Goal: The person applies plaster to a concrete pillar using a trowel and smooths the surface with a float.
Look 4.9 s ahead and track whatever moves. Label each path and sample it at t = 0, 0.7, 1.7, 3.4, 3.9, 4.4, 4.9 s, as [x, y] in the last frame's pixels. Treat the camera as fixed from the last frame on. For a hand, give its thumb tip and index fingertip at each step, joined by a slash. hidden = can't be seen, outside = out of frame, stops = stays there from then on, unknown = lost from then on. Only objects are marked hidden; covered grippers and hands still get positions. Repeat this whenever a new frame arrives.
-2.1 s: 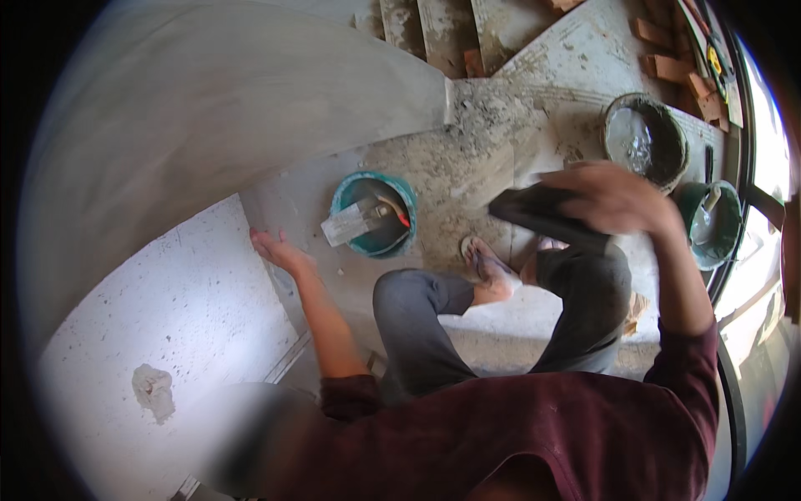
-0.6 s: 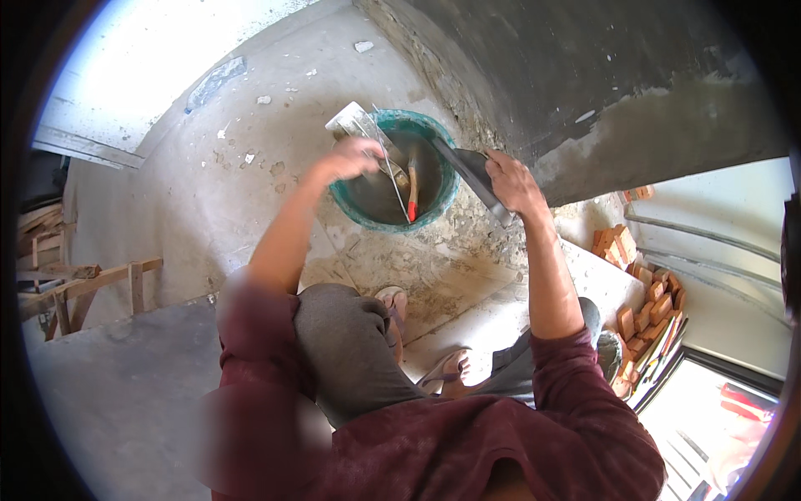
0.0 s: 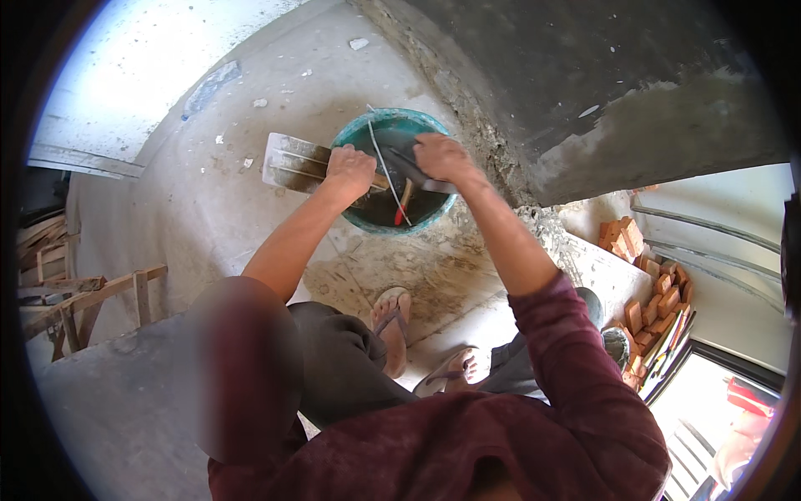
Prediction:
black plastering float: [417, 168] [389, 169] [384, 152] [485, 228] outside hidden hidden
metal trowel with wooden handle: [313, 167] [357, 177] stops
left hand: [365, 180]/[362, 174] [354, 154]/[360, 124] [400, 33]/[394, 12] [458, 222]/[453, 216] unknown
right hand: [416, 148]/[421, 142] [391, 174]/[395, 148] [394, 164]/[400, 147] [463, 258]/[471, 238] [495, 292]/[498, 273] [504, 273]/[504, 263] [489, 269]/[486, 263]

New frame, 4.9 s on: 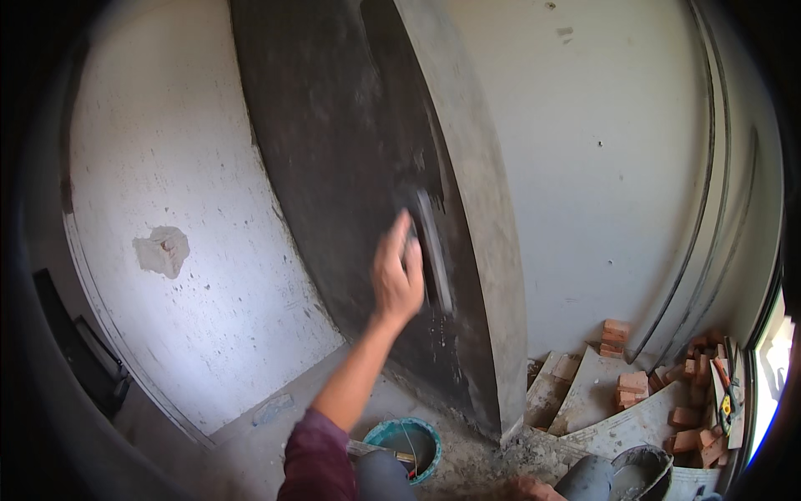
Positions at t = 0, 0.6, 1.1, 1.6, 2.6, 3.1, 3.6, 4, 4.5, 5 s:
black plastering float: [425, 250] [443, 172] [396, 135] [457, 377] [434, 199] [480, 281] [397, 92] [472, 261] [422, 117] [470, 348]
left hand: [414, 243]/[402, 214] [429, 157]/[418, 130] [369, 87]/[357, 71] [455, 380]/[450, 360] [417, 174]/[404, 146] [475, 282]/[463, 252] [369, 51]/[357, 32] [466, 254]/[455, 223] [395, 66]/[380, 45] [469, 349]/[467, 324]
right hand: [506, 491]/[504, 489] [508, 497]/[509, 494] [507, 500]/[505, 496] outside/[497, 500] [507, 500]/[506, 498] [504, 500]/[504, 496] [498, 499]/[497, 495] [502, 497]/[503, 496] [498, 495]/[498, 494] [493, 496]/[488, 493]

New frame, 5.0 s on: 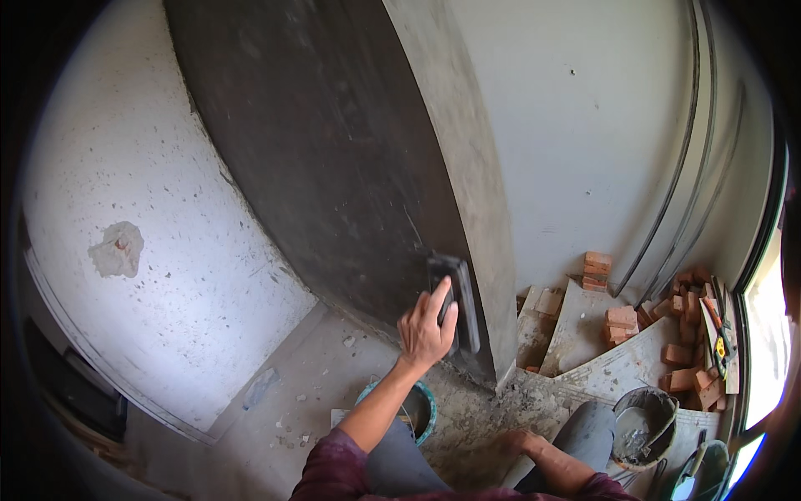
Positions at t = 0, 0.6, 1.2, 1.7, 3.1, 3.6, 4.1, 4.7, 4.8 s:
black plastering float: [456, 303] [453, 226] [486, 371] [486, 213] [455, 120] [478, 312] [458, 215] [465, 61] [472, 70]
left hand: [454, 304]/[448, 276] [452, 235]/[440, 205] [466, 373]/[475, 354] [472, 401]/[491, 395] [498, 498]/[508, 500] outside [504, 500]/outside [498, 496]/[509, 495] [497, 494]/[508, 494]
right hand: [497, 451]/[491, 448] [516, 454]/[513, 449] [515, 373]/[497, 374] [518, 245]/[489, 199] [489, 133]/[450, 104] [491, 345]/[473, 322] [495, 241]/[454, 225] [447, 21]/outside [451, 34]/[454, 13]

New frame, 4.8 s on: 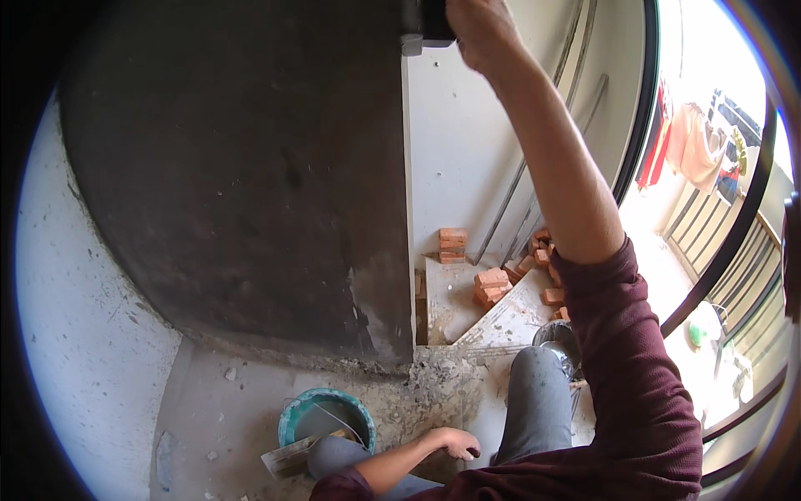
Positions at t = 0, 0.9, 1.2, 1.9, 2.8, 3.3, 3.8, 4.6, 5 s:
black plastering float: [429, 21] hidden hidden hidden outside hidden hidden hidden hidden
left hand: [469, 462]/[477, 457] [456, 474]/[435, 462] outside/[443, 490] outside outside [289, 484]/[289, 495] [273, 468]/[274, 477] [258, 451]/[265, 456] [314, 490]/[318, 497]

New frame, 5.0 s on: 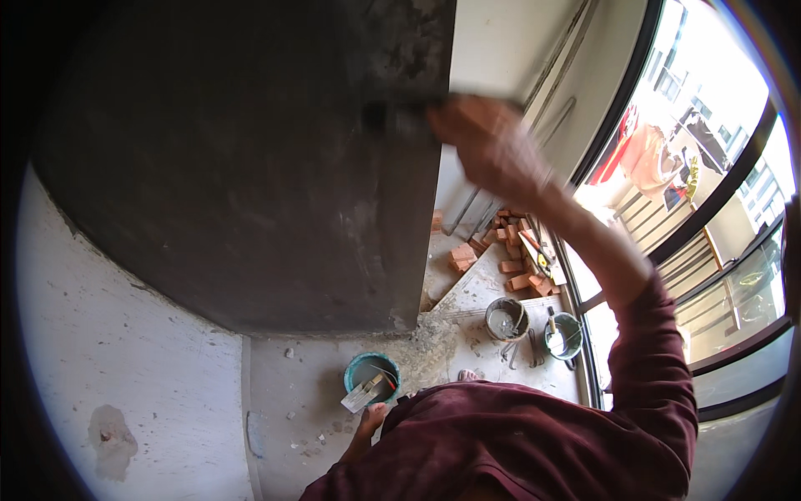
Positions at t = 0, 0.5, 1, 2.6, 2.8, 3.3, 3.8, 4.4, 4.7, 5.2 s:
black plastering float: [432, 119] [481, 32] [476, 197] [434, 260] [423, 261] [448, 304] [421, 287] [424, 295] [423, 327] [420, 334]
left hand: [385, 406]/[386, 410] [371, 419]/[371, 425] [391, 411]/[393, 413] [369, 335]/[340, 325] [345, 284]/[306, 273] [315, 296]/[285, 263] [349, 331]/[321, 302] [354, 328]/[336, 307] [354, 326]/[338, 305] [352, 325]/[340, 302]
right hand: [459, 138]/[435, 119] [504, 24]/outside [490, 226]/[502, 193] [444, 270]/[449, 250] [432, 270]/[437, 249] [455, 317]/[457, 303] [436, 303]/[424, 299] [433, 306]/[421, 301] [429, 331]/[418, 327] [428, 339]/[417, 336]

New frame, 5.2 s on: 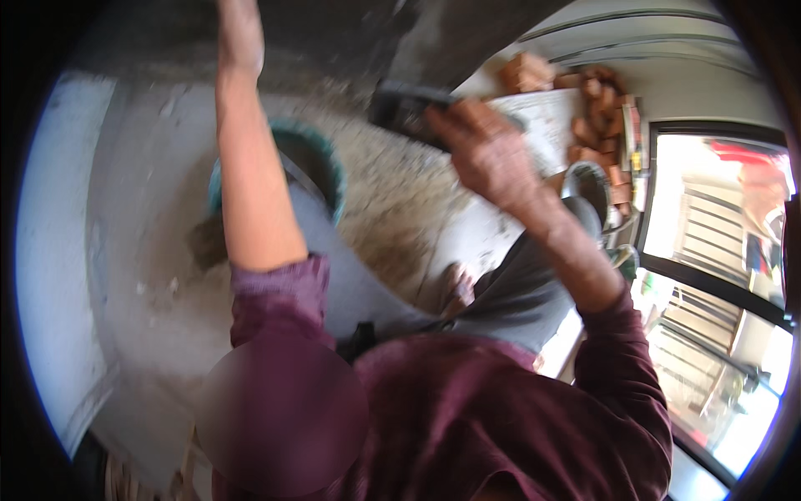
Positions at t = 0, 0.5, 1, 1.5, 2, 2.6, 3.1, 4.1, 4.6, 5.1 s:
black plastering float: [432, 115] [322, 138] [309, 182] [551, 36] [531, 33] [535, 52] [523, 54] outside [487, 63] [441, 115]
left hand: outside [222, 55]/[215, 43] [208, 149]/[187, 117] [223, 59]/[210, 45] [229, 61]/[218, 51] [227, 52]/[219, 46] [228, 53]/[220, 47] [227, 58]/[219, 52] [224, 53]/[216, 50] [231, 49]/[225, 42]
right hand: [451, 143]/[421, 117] [278, 162]/[281, 155] [322, 178]/[312, 148] [563, 82]/[545, 31] [539, 82]/[519, 34] [520, 96]/[491, 52] [506, 92]/[477, 56] unknown

